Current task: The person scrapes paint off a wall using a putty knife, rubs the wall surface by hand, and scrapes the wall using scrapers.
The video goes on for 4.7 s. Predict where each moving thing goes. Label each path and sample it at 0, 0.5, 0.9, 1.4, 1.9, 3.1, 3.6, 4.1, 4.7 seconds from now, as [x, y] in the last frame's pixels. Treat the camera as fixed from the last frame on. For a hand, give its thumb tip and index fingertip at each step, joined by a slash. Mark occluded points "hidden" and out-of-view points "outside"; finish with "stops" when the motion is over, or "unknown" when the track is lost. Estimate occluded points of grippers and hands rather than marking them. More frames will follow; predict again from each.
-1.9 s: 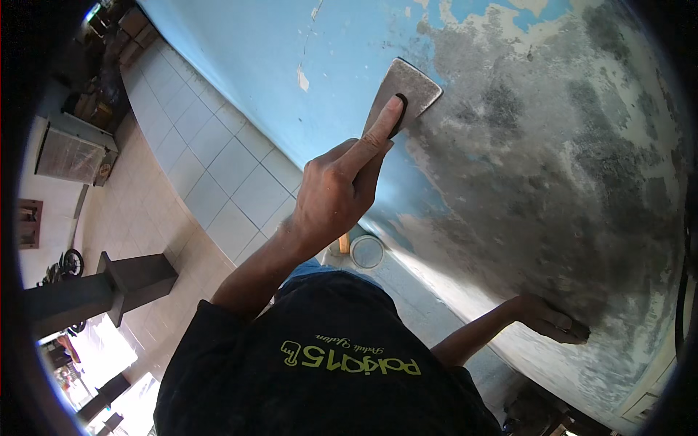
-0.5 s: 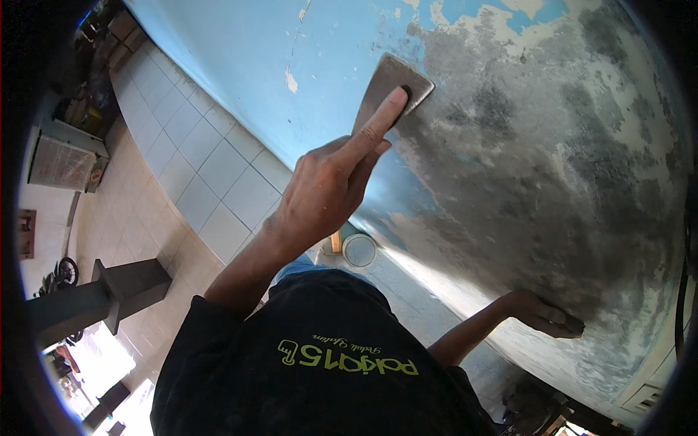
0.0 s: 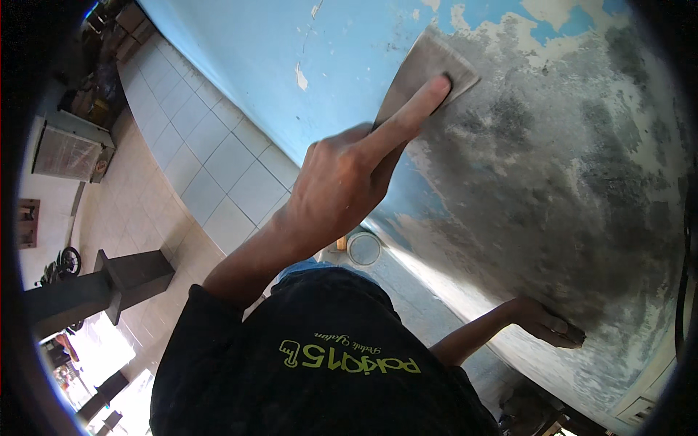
metal putty knife: [428, 81] [397, 103] [398, 84] [395, 95] [395, 91] [402, 51] [406, 26] [402, 20] [420, 15]
left hand: [401, 146]/[431, 89] [386, 147]/[408, 96] [382, 144]/[401, 89] [385, 144]/[401, 90] [387, 140]/[401, 84] [380, 104]/[410, 39] [375, 89]/[405, 30] [372, 87]/[412, 27] [395, 78]/[424, 16]
right hand: [570, 329]/[581, 338] [567, 329]/[580, 338] [566, 329]/[583, 336] [568, 326]/[582, 333] [567, 328]/[581, 338] [567, 320]/[584, 334] [568, 310]/[586, 331] stops

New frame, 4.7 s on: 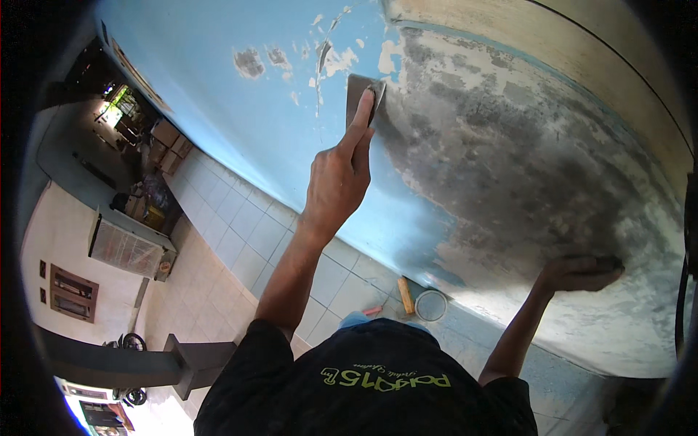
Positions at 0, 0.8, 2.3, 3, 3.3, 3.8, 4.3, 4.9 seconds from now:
metal putty knife: [364, 100] [381, 114] [376, 87] [373, 52] [377, 58] [386, 72] [383, 66] [381, 77]
dark folded sandpaper: [609, 264] [628, 235] [626, 242] stops
left hand: [368, 139]/[366, 100] [382, 144]/[385, 103] [375, 116]/[376, 72] [374, 96]/[377, 50] [379, 104]/[379, 59] [383, 110]/[385, 64] [383, 105]/[384, 59] [382, 114]/[382, 68]
right hand: [596, 258]/[620, 266] [616, 228]/[642, 236] [609, 240]/[634, 243] stops

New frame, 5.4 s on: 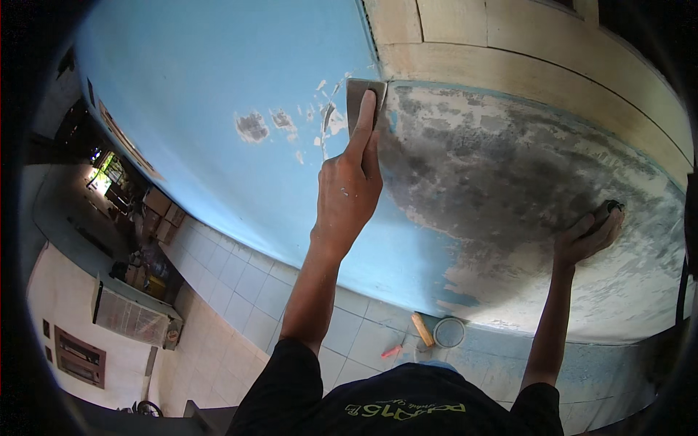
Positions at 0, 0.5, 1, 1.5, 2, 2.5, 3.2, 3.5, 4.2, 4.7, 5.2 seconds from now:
metal putty knife: [365, 102] [377, 146] [380, 153] [385, 144] [384, 143] [387, 124] [375, 110] [359, 129] [355, 131] [367, 149] [362, 157]
left hand: [371, 150]/[367, 110] [382, 177]/[375, 137] [387, 186]/[382, 149] [387, 187]/[386, 149] [386, 176]/[385, 137] [389, 170]/[385, 128] [383, 158]/[376, 115] [371, 163]/[358, 123] [363, 163]/[356, 124] [372, 186]/[364, 148] [369, 185]/[362, 149]

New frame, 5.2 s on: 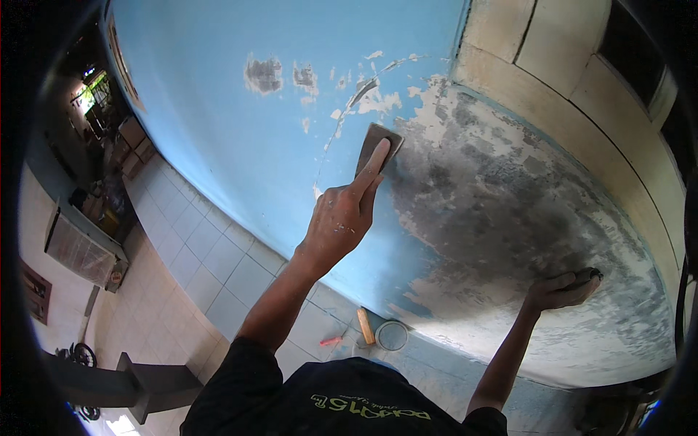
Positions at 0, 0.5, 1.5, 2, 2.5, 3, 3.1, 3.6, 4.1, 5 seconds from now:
metal putty knife: [380, 147] [383, 133] [394, 132] [399, 136] [400, 142] [389, 127] [386, 132] [401, 123] [396, 112] [391, 115]
left hand: [377, 179]/[383, 139] [377, 172]/[385, 131] [391, 177]/[397, 131] [396, 176]/[398, 128] [394, 178]/[396, 132] [384, 167]/[388, 121] [383, 167]/[386, 121] [391, 161]/[396, 114] [392, 158]/[393, 109] [387, 160]/[389, 114]

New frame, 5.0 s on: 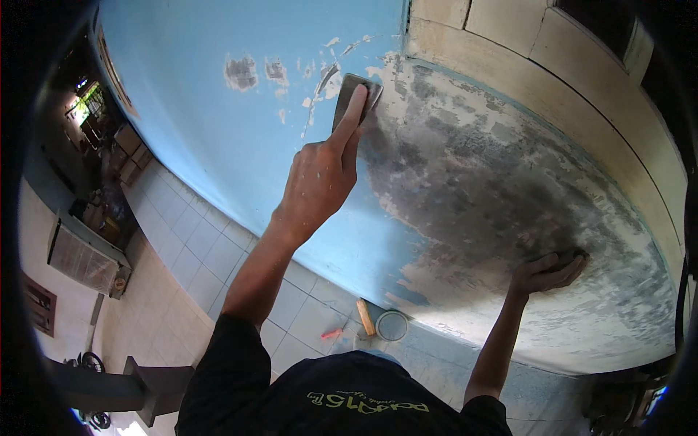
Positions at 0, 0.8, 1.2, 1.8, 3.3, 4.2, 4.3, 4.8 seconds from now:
metal putty knife: [358, 98] [341, 206] [364, 132] [374, 181] [343, 148] [335, 158] [334, 132] [324, 140]
dark folded sandpaper: [574, 256] [572, 259] [569, 262] [571, 264] [571, 271] stops
left hand: [358, 142]/[356, 97] [343, 224]/[341, 196] [366, 173]/[356, 133] [369, 205]/[369, 174] [341, 153]/[344, 193] [335, 155]/[335, 190] [333, 141]/[333, 177] [325, 137]/[324, 175]
right hand: [557, 256]/[582, 257] [555, 258]/[580, 260] [553, 261]/[577, 263] [556, 262]/[582, 266] [557, 268]/[582, 269] stops

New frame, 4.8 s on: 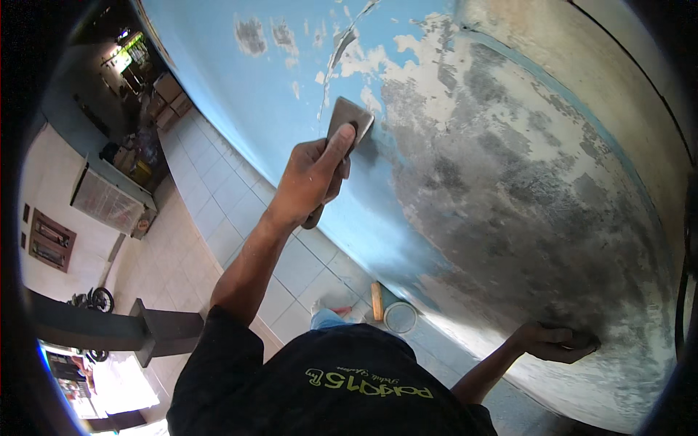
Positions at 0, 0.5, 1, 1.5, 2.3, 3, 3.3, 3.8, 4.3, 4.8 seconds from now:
metal putty knife: [348, 124] [357, 112] [364, 98] [365, 135] [371, 146] [364, 136] [357, 110] [363, 89] [361, 78] [375, 97]
left hand: [348, 122]/[342, 168] [358, 120]/[350, 169] [365, 112]/[359, 165] [368, 132]/[358, 181] [374, 151]/[362, 193] [367, 132]/[360, 179] [360, 105]/[351, 154] [366, 96]/[354, 147] [367, 87]/[354, 140] [382, 99]/[359, 153]

